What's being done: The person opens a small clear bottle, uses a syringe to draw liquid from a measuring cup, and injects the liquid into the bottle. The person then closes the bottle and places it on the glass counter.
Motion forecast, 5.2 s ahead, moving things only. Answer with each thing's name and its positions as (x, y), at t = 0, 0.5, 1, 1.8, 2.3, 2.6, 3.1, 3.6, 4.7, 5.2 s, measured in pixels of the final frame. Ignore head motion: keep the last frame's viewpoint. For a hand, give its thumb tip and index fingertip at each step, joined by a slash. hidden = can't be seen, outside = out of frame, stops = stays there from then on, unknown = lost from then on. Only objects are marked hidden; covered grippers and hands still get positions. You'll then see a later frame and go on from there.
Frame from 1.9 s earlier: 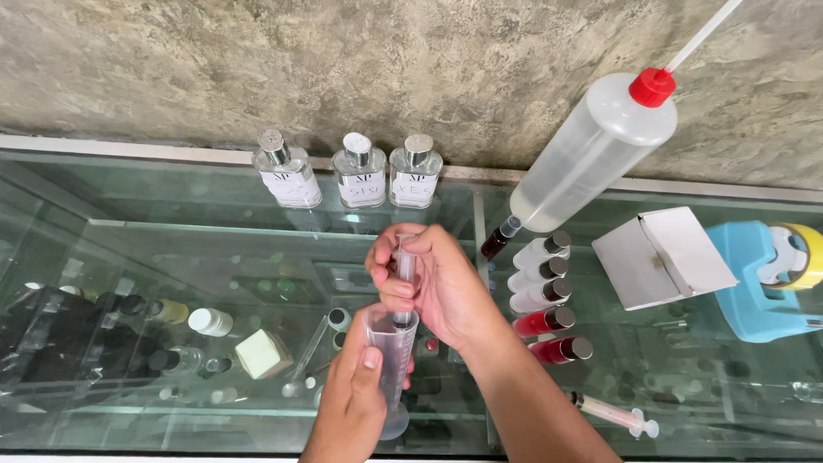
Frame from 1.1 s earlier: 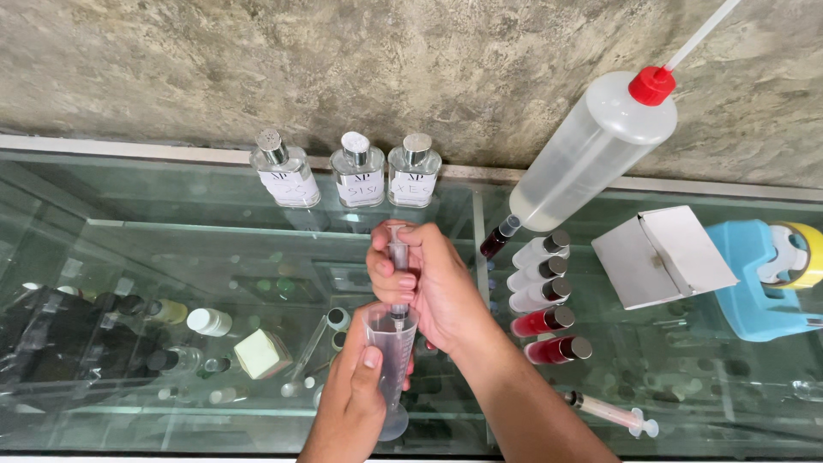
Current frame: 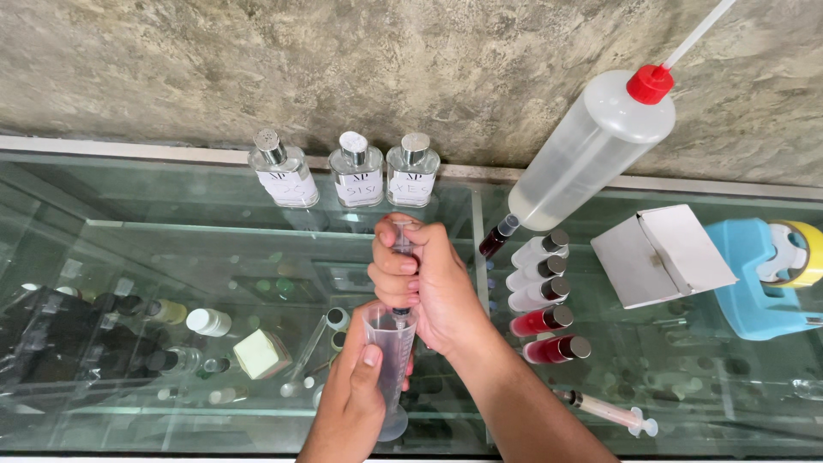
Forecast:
right hand: (399, 233)/(393, 245) (403, 233)/(395, 246) (402, 233)/(395, 247) (398, 228)/(390, 241) (397, 222)/(384, 235) (399, 223)/(385, 234) (407, 222)/(401, 246) (411, 221)/(414, 237) (412, 214)/(400, 228) (415, 209)/(391, 218)

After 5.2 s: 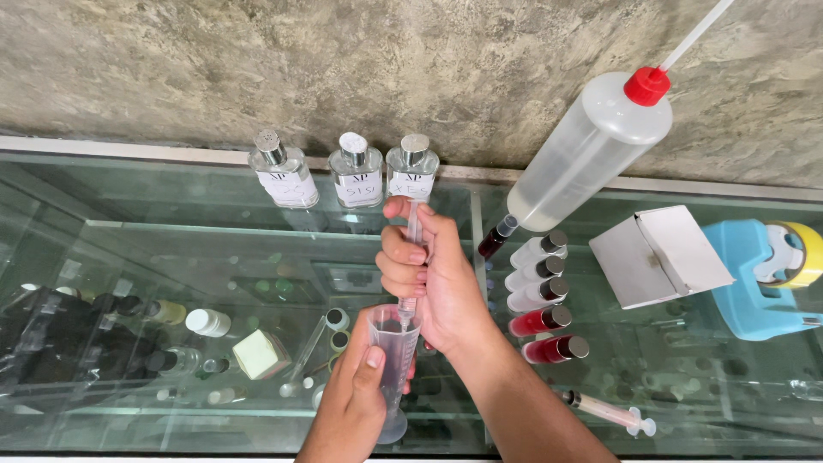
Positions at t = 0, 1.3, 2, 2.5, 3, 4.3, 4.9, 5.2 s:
right hand: (414, 209)/(391, 218) (424, 211)/(424, 231) (426, 205)/(422, 230) (433, 203)/(417, 224) (434, 202)/(414, 224) (440, 207)/(435, 223) (440, 202)/(431, 219) (441, 201)/(429, 216)

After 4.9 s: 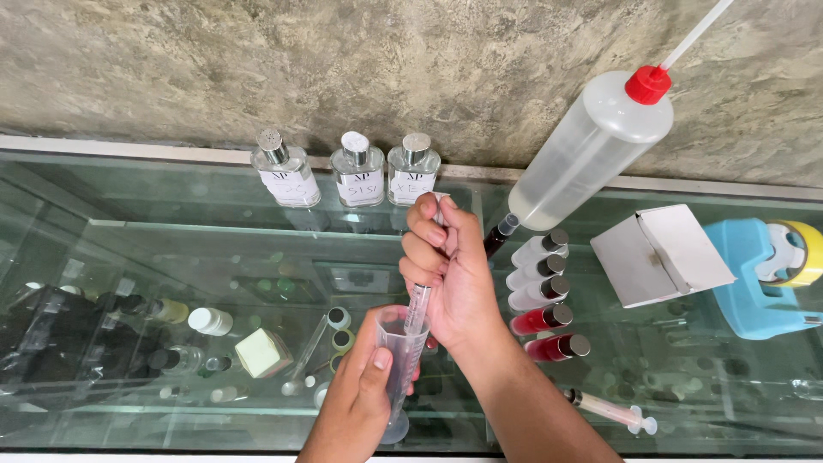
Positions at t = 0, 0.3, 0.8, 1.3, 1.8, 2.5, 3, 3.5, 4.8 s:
clear plastic syringe: (424, 270) (425, 271) (428, 268) (431, 267) (425, 265) (434, 269) (429, 269) (443, 272) (440, 272)
right hand: (441, 200)/(432, 218) (442, 199)/(430, 214) (453, 192)/(429, 203) (463, 188)/(431, 194) (448, 196)/(422, 210) (465, 189)/(448, 207) (464, 190)/(436, 206) (497, 181)/(467, 263) (474, 200)/(461, 242)

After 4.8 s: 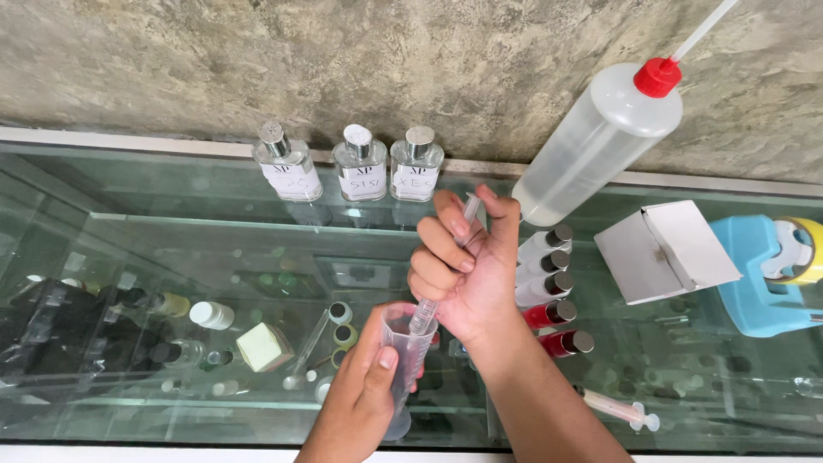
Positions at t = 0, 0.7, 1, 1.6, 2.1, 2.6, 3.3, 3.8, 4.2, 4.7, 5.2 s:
right hand: (479, 195)/(465, 237) (475, 199)/(466, 238) (474, 201)/(467, 239) (469, 210)/(467, 239) (466, 213)/(467, 240) (465, 215)/(467, 238) (463, 219)/(466, 238) (461, 220)/(465, 238) (460, 224)/(465, 238) stops

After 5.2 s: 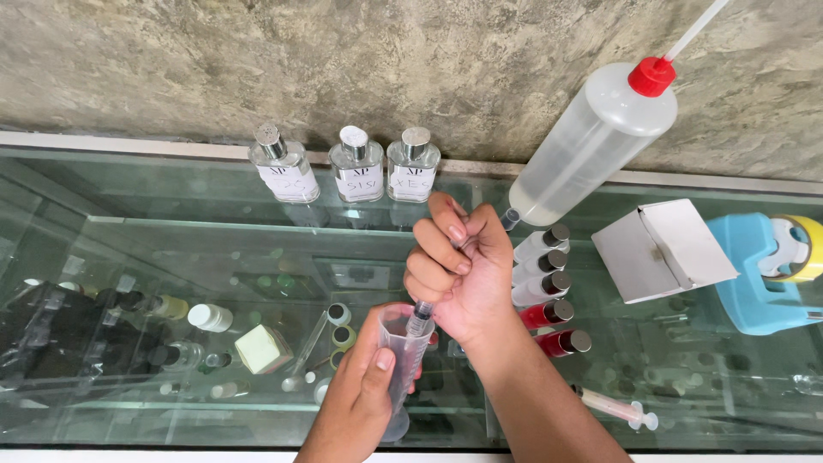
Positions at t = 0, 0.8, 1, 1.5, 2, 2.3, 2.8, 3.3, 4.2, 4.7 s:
clear plastic syringe: (440, 274) (438, 277) (438, 277) (432, 282) (423, 288) (488, 311) (530, 396) (473, 409) (467, 404) (468, 403)
clear plastic measuring cup: (404, 361) (404, 362) (403, 362) (403, 361) (396, 361) (384, 343) (406, 342) (431, 347) stops
left hand: (383, 347)/(415, 318) (382, 347)/(415, 317) (381, 349)/(416, 316) (381, 348)/(415, 318) (382, 357)/(408, 310) (380, 362)/(377, 295) (423, 367)/(389, 307) (449, 385)/(401, 310) (403, 189)/(418, 114) (405, 193)/(420, 147)
right hand: (453, 230)/(460, 240) (449, 234)/(459, 239) (446, 237)/(456, 236) (438, 245)/(437, 209) (448, 277)/(430, 222) (527, 326)/(550, 322) (515, 416)/(492, 428) (463, 436)/(471, 422) (452, 439)/(462, 416) (451, 439)/(462, 415)

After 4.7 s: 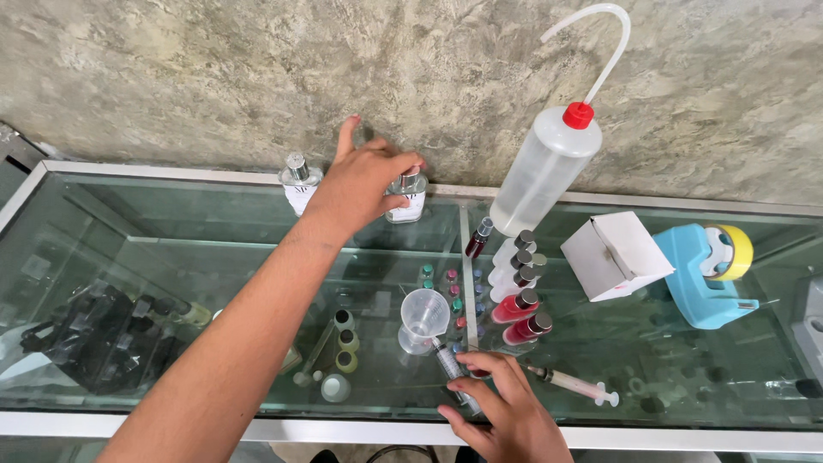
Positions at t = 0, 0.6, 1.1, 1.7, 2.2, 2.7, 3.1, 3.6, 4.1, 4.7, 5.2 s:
clear glass bottle with silver cap, labeled XES: (406, 195) (388, 233) (334, 325) (329, 344) (333, 340) (340, 330) (340, 335) stops
left hand: (404, 207)/(415, 170) (386, 248)/(407, 206) (342, 344)/(366, 283) (320, 348)/(338, 315) (349, 344)/(333, 316) (362, 309)/(366, 305) (323, 319)/(360, 304) (349, 323)/(335, 315) (327, 321)/(336, 311) (350, 326)/(334, 309) (344, 326)/(321, 311)
right hand: (443, 409)/(452, 390) (445, 420)/(455, 386) (366, 429)/(358, 370) (342, 368)/(354, 321) (341, 356)/(339, 318) (346, 355)/(344, 334) (344, 359)/(344, 326) (347, 358)/(347, 321) (344, 361)/(340, 333) (345, 359)/(341, 330) (344, 362)/(339, 337)

